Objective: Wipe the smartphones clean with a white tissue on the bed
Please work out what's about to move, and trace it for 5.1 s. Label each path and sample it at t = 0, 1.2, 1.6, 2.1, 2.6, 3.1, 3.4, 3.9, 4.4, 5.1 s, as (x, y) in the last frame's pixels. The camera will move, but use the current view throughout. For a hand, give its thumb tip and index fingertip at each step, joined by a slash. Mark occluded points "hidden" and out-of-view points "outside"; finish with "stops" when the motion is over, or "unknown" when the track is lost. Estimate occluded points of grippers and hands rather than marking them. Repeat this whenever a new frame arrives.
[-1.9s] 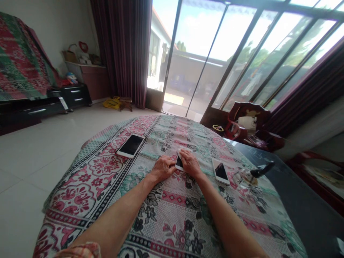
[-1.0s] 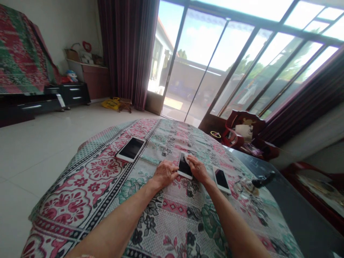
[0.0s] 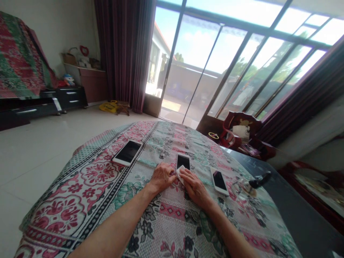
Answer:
white smartphone: (183, 166) (183, 168) (176, 168) (182, 168) (178, 163) (187, 172) (181, 167) (165, 171) (171, 176) (180, 183)
white tissue: (181, 173) (201, 171) (200, 170) (201, 170) (196, 177) (198, 173) (196, 181) (198, 176) stops
left hand: (175, 176)/(173, 176) (180, 176)/(182, 162) (186, 176)/(186, 163) (187, 177)/(186, 161) (185, 170)/(183, 157) (191, 181)/(192, 166) (185, 173)/(184, 162) (177, 164)/(167, 157) unknown
right hand: (184, 181)/(178, 175) (208, 172)/(201, 167) (208, 172)/(201, 167) (208, 171)/(201, 165) (199, 172)/(194, 165) (203, 171)/(197, 165) (201, 171)/(194, 166) (205, 171)/(199, 165) stops

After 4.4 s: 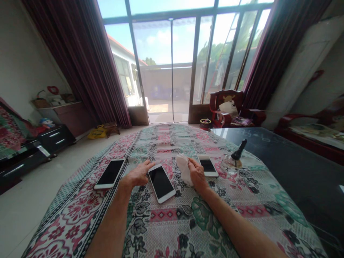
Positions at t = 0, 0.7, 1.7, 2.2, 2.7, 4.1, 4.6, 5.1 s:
white smartphone: (158, 180) (168, 183) (164, 170) (163, 169) (165, 168) (170, 175) (164, 169) (166, 173)
white tissue: (184, 168) (185, 169) (180, 172) (179, 182) (180, 183) (185, 181) (181, 186) (182, 183)
right hand: (188, 161)/(184, 158) (189, 160)/(185, 158) (179, 165)/(176, 163) (176, 169)/(174, 168) (178, 166)/(176, 166) (182, 166)/(180, 166) (178, 168)/(176, 170) (180, 165)/(179, 166)

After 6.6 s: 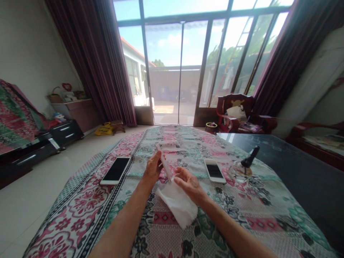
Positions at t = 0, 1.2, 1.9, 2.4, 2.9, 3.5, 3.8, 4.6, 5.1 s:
white smartphone: (164, 163) (209, 163) (214, 169) (214, 170) (214, 170) (210, 172) stops
white smartphone: (116, 170) (116, 170) (116, 170) (116, 170) (116, 170) (117, 168) (117, 171) (116, 171) (141, 173)
left hand: (161, 151)/(164, 156) (206, 160)/(207, 154) (210, 168)/(211, 164) (210, 166)/(210, 164) (204, 158)/(204, 156) (124, 169)/(121, 161) (123, 175)/(112, 167) (124, 175)/(115, 165) (146, 179)/(138, 167)
right hand: (175, 178)/(175, 170) (214, 177)/(214, 165) (218, 183)/(218, 170) (219, 183)/(218, 172) (219, 183)/(219, 172) (214, 185)/(211, 174) (168, 182)/(162, 172) (121, 177)/(121, 171) (145, 177)/(147, 171)

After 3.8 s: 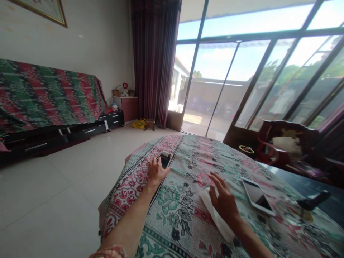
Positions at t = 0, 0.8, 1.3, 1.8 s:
white smartphone: (163, 162) (164, 162) (185, 171) (196, 178)
left hand: (167, 167)/(160, 158) (168, 167)/(163, 157) (188, 178)/(181, 165) (194, 190)/(195, 173)
right hand: (212, 187)/(208, 177) (170, 168)/(168, 163) (191, 175)/(190, 171) unknown

